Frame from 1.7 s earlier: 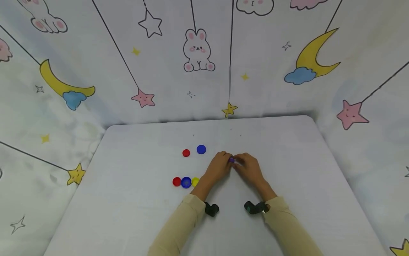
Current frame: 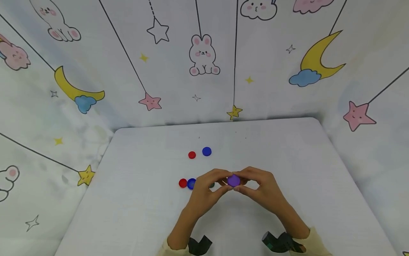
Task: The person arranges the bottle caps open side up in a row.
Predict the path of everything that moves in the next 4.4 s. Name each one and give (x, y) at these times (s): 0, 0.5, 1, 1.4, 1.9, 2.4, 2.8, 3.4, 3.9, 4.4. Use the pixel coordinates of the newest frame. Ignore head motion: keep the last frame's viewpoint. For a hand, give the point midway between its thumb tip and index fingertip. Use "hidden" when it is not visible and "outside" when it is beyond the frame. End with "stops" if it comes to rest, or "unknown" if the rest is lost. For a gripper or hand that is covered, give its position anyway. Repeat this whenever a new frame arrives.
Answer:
purple bottle cap: (234, 181) (230, 179) (223, 182) (227, 188) (230, 185) (231, 187) (232, 185) (229, 185) (224, 184) (220, 184)
left hand: (234, 183) (230, 181) (223, 181) (226, 184) (230, 187) (232, 189) (233, 186) (229, 185) (223, 184) (220, 185)
right hand: (235, 182) (233, 180) (225, 185) (227, 189) (233, 187) (232, 189) (235, 187) (231, 186) (226, 185) (222, 185)

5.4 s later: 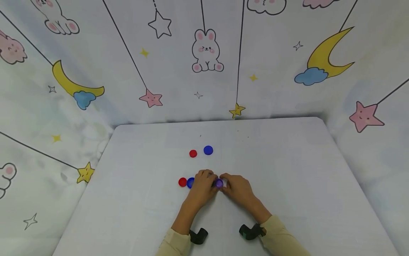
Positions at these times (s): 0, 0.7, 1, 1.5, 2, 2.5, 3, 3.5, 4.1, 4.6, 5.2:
blue bottle cap: (208, 150) (208, 150) (211, 150) (212, 150) (212, 149) (224, 159) (233, 167) (228, 174) (228, 176) (233, 173) (236, 177)
left hand: (219, 184) (209, 152) (212, 152) (212, 152) (214, 151) (223, 162) (231, 169) (230, 166) (230, 167) (234, 176) (237, 179)
right hand: (221, 185) (226, 163) (218, 150) (215, 151) (214, 148) (229, 162) (240, 174) (234, 179) (233, 178) (238, 177) (239, 179)

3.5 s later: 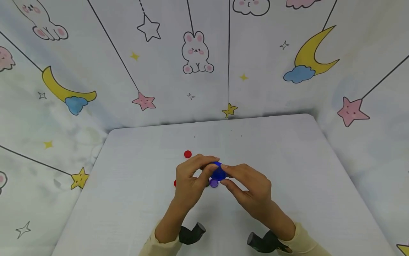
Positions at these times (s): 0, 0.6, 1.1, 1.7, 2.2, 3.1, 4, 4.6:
blue bottle cap: (218, 171) (219, 173) (225, 171) (229, 175) (230, 182) (225, 183) stops
left hand: (219, 164) (220, 165) (225, 174) (230, 177) (230, 183) (224, 184) (216, 176) (187, 157)
right hand: (223, 176) (223, 175) (230, 174) (232, 177) (234, 185) (229, 185) (226, 182) (219, 166)

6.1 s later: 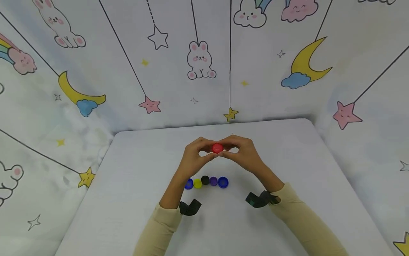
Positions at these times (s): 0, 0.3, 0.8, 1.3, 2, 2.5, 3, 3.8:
red bottle cap: (217, 148) (228, 153) (232, 157) (234, 160) (242, 172) (241, 180) (240, 184) (235, 182)
left hand: (219, 151) (229, 154) (233, 159) (233, 161) (240, 173) (241, 182) (238, 184) (233, 183)
right hand: (218, 150) (229, 153) (234, 157) (236, 162) (242, 175) (242, 183) (241, 186) (236, 184)

